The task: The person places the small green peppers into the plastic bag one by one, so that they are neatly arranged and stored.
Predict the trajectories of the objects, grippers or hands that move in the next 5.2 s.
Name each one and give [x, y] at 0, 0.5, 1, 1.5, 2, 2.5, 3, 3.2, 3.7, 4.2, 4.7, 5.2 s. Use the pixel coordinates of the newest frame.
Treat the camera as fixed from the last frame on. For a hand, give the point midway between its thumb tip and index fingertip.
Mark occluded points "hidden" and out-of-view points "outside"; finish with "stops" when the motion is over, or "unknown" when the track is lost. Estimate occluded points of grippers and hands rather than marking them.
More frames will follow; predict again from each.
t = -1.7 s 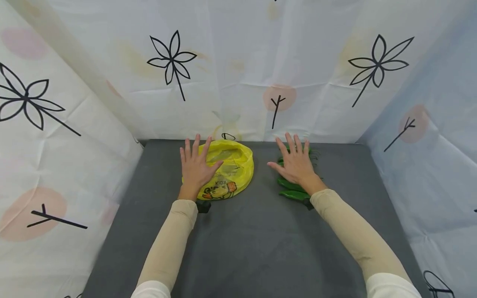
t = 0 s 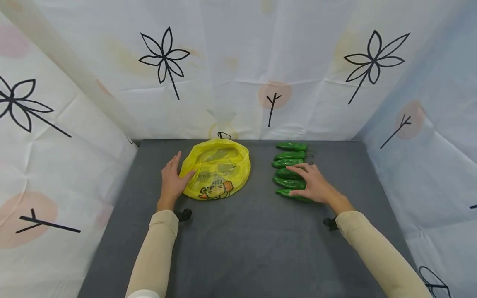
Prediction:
small green pepper: [294, 195] [294, 195] [294, 195] [294, 195] [293, 195] [292, 189] [286, 176] [282, 168] [273, 160] [263, 155] [248, 152] [234, 152]
left hand: [185, 162] [181, 166] [181, 169] stops
right hand: [288, 182] [289, 191] [292, 198] [294, 199] [294, 198] [292, 192] [287, 178] [284, 171] [274, 162] [264, 157] [249, 154] [236, 153]

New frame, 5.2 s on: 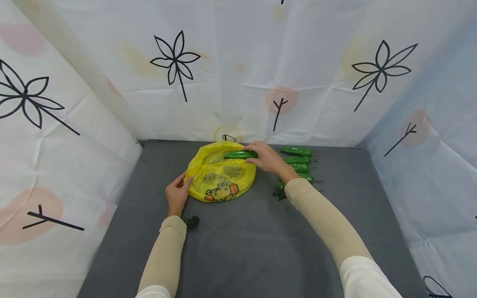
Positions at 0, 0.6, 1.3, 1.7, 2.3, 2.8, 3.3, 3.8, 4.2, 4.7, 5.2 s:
small green pepper: [241, 155] [228, 156] [218, 158] [220, 159] [221, 162] stops
right hand: [242, 156] [229, 157] [219, 159] [222, 160] [221, 161] [220, 158] [224, 154] unknown

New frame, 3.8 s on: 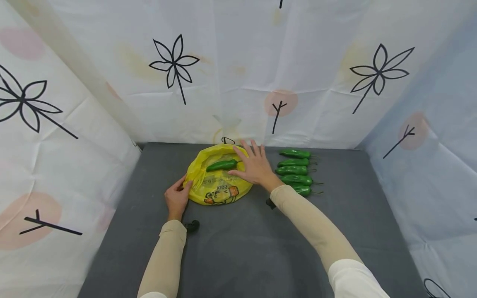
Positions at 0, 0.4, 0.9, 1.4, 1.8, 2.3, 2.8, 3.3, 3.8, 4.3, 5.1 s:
small green pepper: [299, 190] [299, 190] [299, 190] [299, 190] [299, 190] [299, 190] [299, 190] [299, 190] [295, 192] [294, 192] [294, 181]

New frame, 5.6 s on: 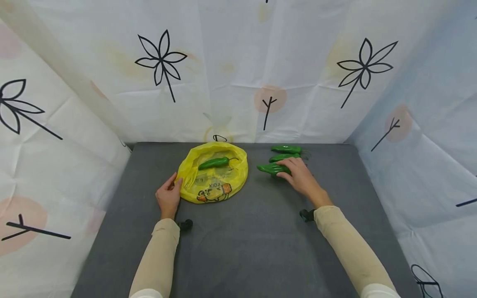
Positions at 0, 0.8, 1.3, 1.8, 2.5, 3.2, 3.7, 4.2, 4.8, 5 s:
small green pepper: [275, 169] [259, 164] [246, 163] [233, 162] [217, 165] [213, 167] [212, 169] stops
right hand: [276, 170] [261, 165] [248, 163] [235, 163] [222, 165] [215, 167] [214, 168] [214, 165] [215, 161] [217, 161]

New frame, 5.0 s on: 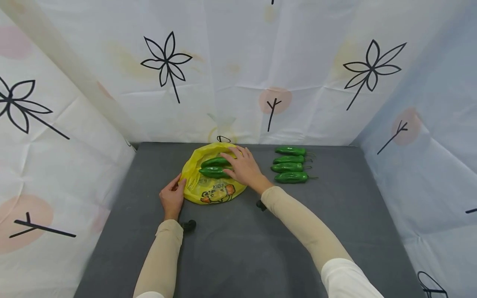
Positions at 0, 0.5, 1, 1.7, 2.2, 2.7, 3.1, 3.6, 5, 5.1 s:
small green pepper: [291, 177] [291, 177] [291, 177] [291, 177] [291, 177] [291, 177] [291, 177] [289, 177] [279, 171] [277, 171]
right hand: [220, 162] [229, 164] [239, 168] [260, 172] [275, 172] [284, 175] [288, 178] [290, 179] [280, 174] [278, 173]

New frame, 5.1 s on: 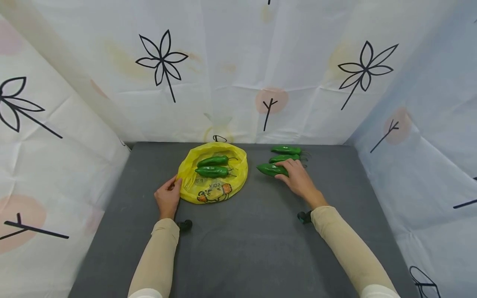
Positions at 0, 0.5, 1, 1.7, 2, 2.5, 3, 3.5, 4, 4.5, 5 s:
small green pepper: [274, 170] [259, 169] [243, 165] [220, 167] [214, 171] [209, 177] stops
right hand: [274, 172] [260, 169] [244, 166] [226, 168] [219, 172] [213, 177] [213, 175] [214, 172] [215, 170] [221, 160] [232, 160]

